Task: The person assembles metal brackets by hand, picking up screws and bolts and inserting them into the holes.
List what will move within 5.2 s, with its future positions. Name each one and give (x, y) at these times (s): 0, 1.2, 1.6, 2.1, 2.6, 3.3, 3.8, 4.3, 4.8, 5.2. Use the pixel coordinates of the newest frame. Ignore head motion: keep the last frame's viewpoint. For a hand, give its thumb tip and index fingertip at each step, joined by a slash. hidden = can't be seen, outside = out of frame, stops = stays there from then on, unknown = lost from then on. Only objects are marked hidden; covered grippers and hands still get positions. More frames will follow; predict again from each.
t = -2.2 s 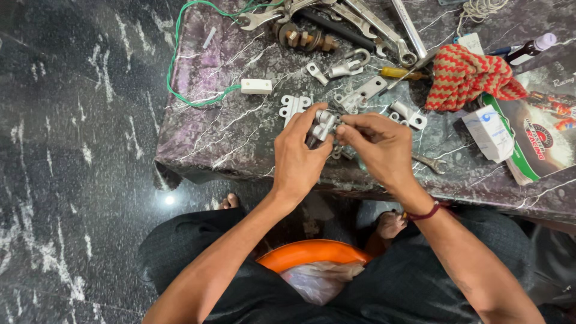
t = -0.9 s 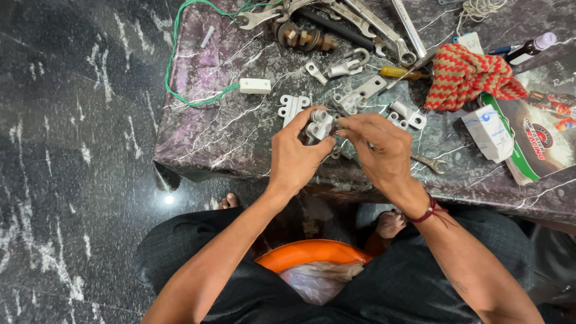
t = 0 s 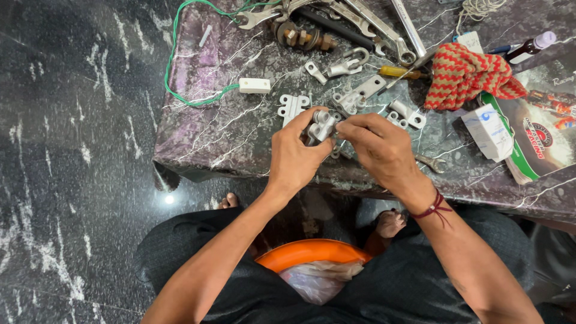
silver metal clamp bracket assembly: (320, 127) (319, 127) (318, 125) (315, 122) (318, 124) (321, 125) (333, 133) (322, 126) (333, 128) (328, 126)
left hand: (330, 142)/(324, 112) (332, 139)/(326, 107) (331, 136)/(323, 105) (329, 135)/(321, 102) (330, 135)/(323, 102) (330, 135)/(327, 102) (334, 143)/(341, 112) (330, 136)/(326, 103) (332, 142)/(337, 108) (332, 140)/(332, 102)
right hand: (348, 135)/(341, 126) (343, 136)/(345, 126) (362, 133)/(353, 129) (368, 129)/(350, 115) (356, 134)/(344, 119) (340, 134)/(346, 121) (350, 129)/(343, 134) (339, 128)/(347, 127) (346, 124)/(339, 129) (345, 121)/(341, 133)

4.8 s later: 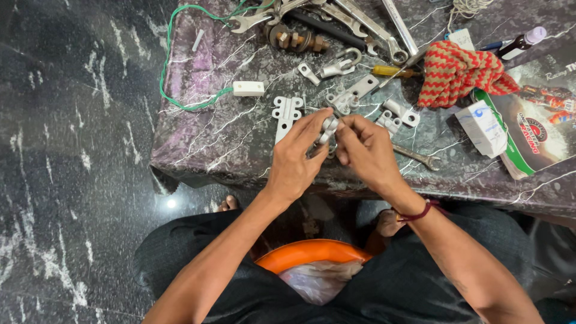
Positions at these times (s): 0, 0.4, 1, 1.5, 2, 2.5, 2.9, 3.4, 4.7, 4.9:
silver metal clamp bracket assembly: (328, 131) (323, 129) (296, 119) (298, 123) (326, 139) (344, 149) (345, 152) (346, 146) (302, 106) (300, 106)
small steel bolt: hidden hidden hidden hidden (363, 118) (349, 129) (345, 135) hidden hidden hidden
left hand: (327, 145)/(330, 111) (327, 143)/(325, 106) (288, 103)/(292, 81) (294, 105)/(299, 87) (315, 124)/(330, 105) (342, 158)/(340, 138) (342, 161)/(334, 138) (339, 157)/(341, 125) (297, 115)/(294, 99) (295, 113)/(292, 100)
right hand: (340, 127)/(334, 132) (339, 124)/(336, 135) (350, 126)/(348, 125) (331, 161)/(327, 148) (372, 105)/(365, 112) (358, 115)/(356, 119) (349, 123)/(350, 126) (368, 117)/(346, 131) (361, 129)/(356, 122) (341, 155)/(341, 151)

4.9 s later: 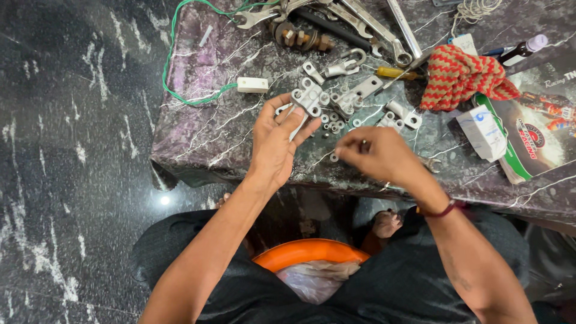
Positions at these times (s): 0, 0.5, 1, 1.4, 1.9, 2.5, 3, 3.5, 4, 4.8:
silver metal clamp bracket assembly: (305, 103) (304, 105) (330, 128) (330, 128) (328, 130) (328, 128) (328, 123) (329, 125) (333, 129) (330, 132)
small steel washer: (335, 157) (346, 146) (359, 122) hidden hidden hidden hidden hidden hidden hidden
left hand: (300, 110)/(297, 97) (296, 113)/(292, 94) (325, 134)/(325, 112) (329, 137)/(327, 112) (329, 138)/(328, 114) (330, 136)/(330, 113) (323, 130)/(325, 109) (325, 133)/(326, 112) (330, 138)/(330, 115) (333, 140)/(334, 116)
right hand: (344, 153)/(343, 149) (347, 146)/(354, 143) (364, 121)/(359, 123) (352, 121)/(356, 114) (345, 132)/(345, 123) (353, 139)/(340, 126) (377, 118)/(369, 117) (378, 109)/(369, 109) (362, 117)/(366, 113) (343, 132)/(350, 123)

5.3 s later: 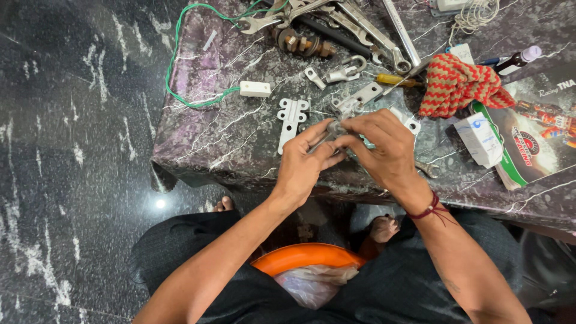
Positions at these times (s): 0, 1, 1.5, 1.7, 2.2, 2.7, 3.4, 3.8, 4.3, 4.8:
right hand: (344, 136)/(347, 123) (341, 136)/(354, 127) (342, 134)/(349, 121) (340, 138)/(359, 123) (342, 137)/(350, 117) (345, 133)/(343, 119) (348, 135)/(349, 118) (361, 135)/(351, 118) (365, 130)/(348, 119) (370, 129)/(348, 121)

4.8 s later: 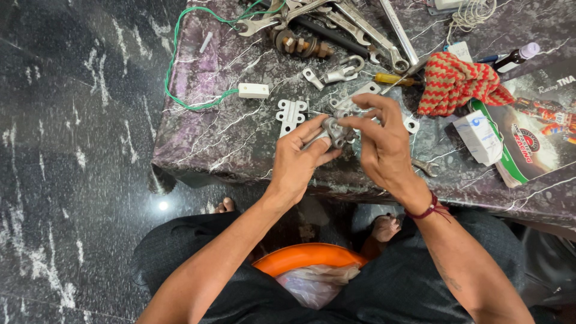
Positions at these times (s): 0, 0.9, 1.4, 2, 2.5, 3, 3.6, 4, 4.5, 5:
silver metal clamp bracket assembly: (331, 132) (325, 129) (326, 129) (325, 127) (325, 125) (327, 125) (328, 123) (331, 119) stops
left hand: (327, 140)/(328, 115) (326, 140)/(326, 114) (328, 141)/(326, 115) (326, 139)/(323, 111) (325, 137)/(324, 109) (328, 137)/(326, 109) (324, 138)/(324, 109) (323, 137)/(324, 105) (320, 130)/(325, 102) (320, 137)/(322, 107)
right hand: (367, 128)/(344, 120) (337, 131)/(345, 121) (335, 132)/(348, 123) (338, 134)/(347, 119) (335, 127)/(342, 119) (336, 126)/(347, 122) (337, 130)/(345, 123) (337, 127)/(344, 122) (342, 124)/(341, 131) (336, 130)/(341, 121)

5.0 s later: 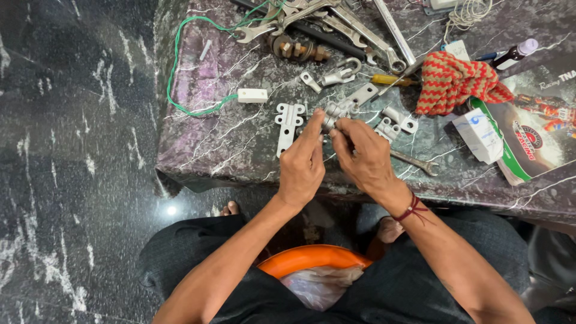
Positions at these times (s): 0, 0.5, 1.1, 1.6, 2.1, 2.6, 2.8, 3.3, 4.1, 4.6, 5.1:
silver metal clamp bracket assembly: (329, 122) (334, 125) (316, 110) (353, 111) (350, 130) (340, 132) (321, 145) (292, 151) stops
flat silver bracket with four-hole head: (288, 124) (288, 124) (288, 124) (288, 124) (288, 118) (268, 90) (277, 95) (255, 86) (266, 94) (285, 103) (286, 109)
left hand: (319, 140)/(319, 111) (315, 136)/(325, 114) (309, 118)/(306, 95) (261, 84)/(268, 81) (284, 134)/(280, 112) (264, 103)/(255, 84) (276, 102)/(268, 87) (254, 93)/(242, 76) (263, 100)/(256, 78) (293, 110)/(283, 87) (294, 115)/(273, 88)
right hand: (335, 133)/(339, 124) (344, 130)/(341, 133) (354, 115)/(347, 113) (375, 100)/(358, 100) (354, 118)/(356, 117) (344, 128)/(358, 107) (325, 143)/(325, 118) (300, 149)/(299, 129) (308, 152)/(299, 138) (396, 103)/(395, 97) (406, 104)/(406, 97)

